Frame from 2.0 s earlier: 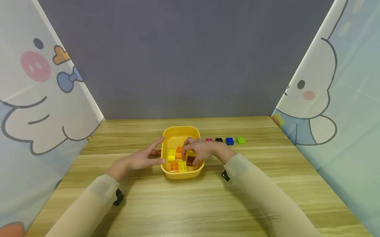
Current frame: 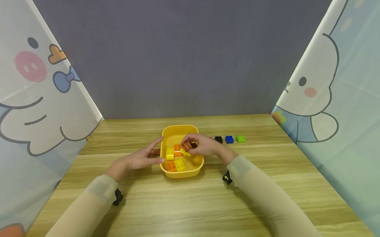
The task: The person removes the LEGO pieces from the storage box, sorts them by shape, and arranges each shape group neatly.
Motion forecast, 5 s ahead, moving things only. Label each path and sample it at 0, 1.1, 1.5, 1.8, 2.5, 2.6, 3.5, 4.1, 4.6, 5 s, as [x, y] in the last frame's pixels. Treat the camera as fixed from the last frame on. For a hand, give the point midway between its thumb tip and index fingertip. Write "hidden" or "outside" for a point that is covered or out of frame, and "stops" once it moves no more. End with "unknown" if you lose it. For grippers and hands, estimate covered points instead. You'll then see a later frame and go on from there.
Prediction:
brown square brick: [186, 146] [247, 131] [252, 135] [253, 138] stops
right hand: [184, 150] [247, 132] [254, 136] [255, 140] [254, 140] [255, 140] [236, 130] [199, 133] [186, 144] [188, 149]

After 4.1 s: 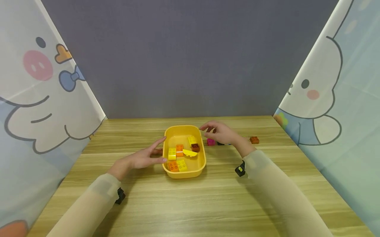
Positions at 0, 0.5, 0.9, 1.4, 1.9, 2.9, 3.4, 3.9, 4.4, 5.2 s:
brown square brick: [195, 147] [195, 147] [195, 145] [189, 145] [188, 146] [187, 143] [188, 142] [209, 134] [239, 130] [266, 130]
right hand: [201, 133] [189, 145] [191, 150] [183, 151] [185, 152] [182, 147] [184, 145] [204, 137] [237, 132] [267, 130]

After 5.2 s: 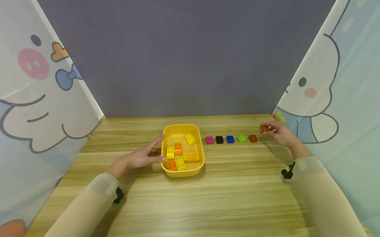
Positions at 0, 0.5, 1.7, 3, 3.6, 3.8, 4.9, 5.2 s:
brown square brick: [264, 129] [264, 134] [264, 137] stops
right hand: [265, 129] [267, 134] [270, 137] [218, 135] [178, 151] [175, 158] [173, 166] [174, 166]

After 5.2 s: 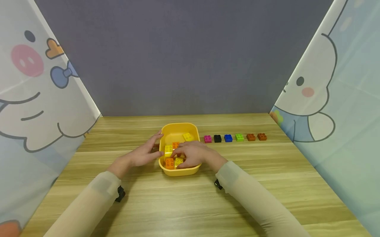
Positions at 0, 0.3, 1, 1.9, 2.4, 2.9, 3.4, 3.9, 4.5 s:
yellow studded brick: [179, 162] [178, 162] [177, 160] [177, 151] [177, 146] [198, 137] [214, 140] [212, 151] [211, 151]
right hand: [172, 166] [174, 164] [175, 162] [172, 156] [174, 150] [195, 140] [213, 143] [211, 154] [209, 154]

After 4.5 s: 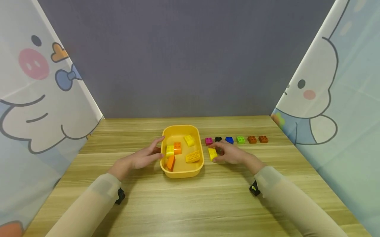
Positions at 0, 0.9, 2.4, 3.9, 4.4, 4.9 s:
orange studded brick: [170, 163] [170, 163] [171, 164] [176, 154] [185, 146] [212, 141]
right hand: [211, 156] [214, 152] [168, 168] [173, 159] [183, 148] [212, 144]

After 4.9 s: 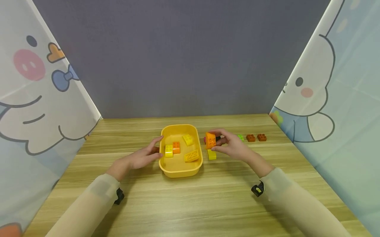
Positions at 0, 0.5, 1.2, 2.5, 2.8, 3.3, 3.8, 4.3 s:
orange studded brick: [210, 140] [224, 145] [222, 151] hidden hidden [222, 152] stops
right hand: [211, 143] [224, 147] [222, 154] [199, 145] [182, 145] [175, 149] [176, 155] [175, 155]

